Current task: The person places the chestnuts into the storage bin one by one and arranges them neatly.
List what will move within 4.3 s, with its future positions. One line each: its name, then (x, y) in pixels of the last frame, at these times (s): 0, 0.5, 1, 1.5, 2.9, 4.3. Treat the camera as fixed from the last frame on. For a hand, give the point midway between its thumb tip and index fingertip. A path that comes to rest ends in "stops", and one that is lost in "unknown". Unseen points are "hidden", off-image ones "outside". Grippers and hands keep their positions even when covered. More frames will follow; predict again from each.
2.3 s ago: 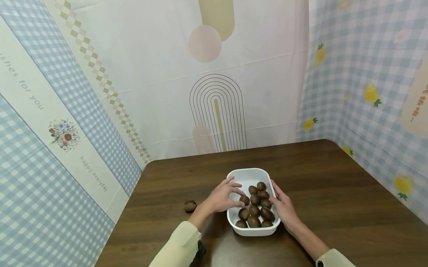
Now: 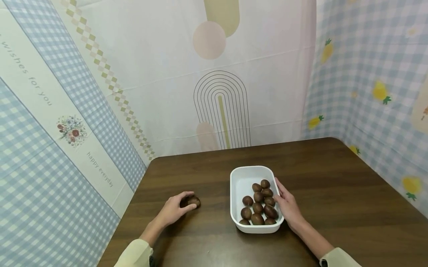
brown chestnut: (194, 202) (193, 203) (195, 206) (206, 189) (246, 184) (249, 191)
left hand: (197, 198) (196, 201) (198, 204) (208, 188) (247, 183) (255, 188)

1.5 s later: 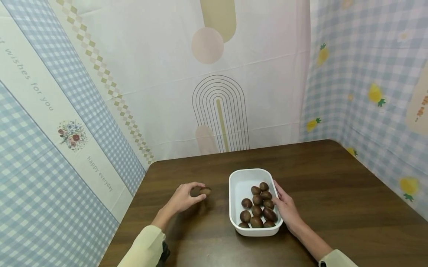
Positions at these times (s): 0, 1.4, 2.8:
brown chestnut: (205, 191) (245, 186) (248, 193)
left hand: (207, 191) (246, 186) (254, 190)

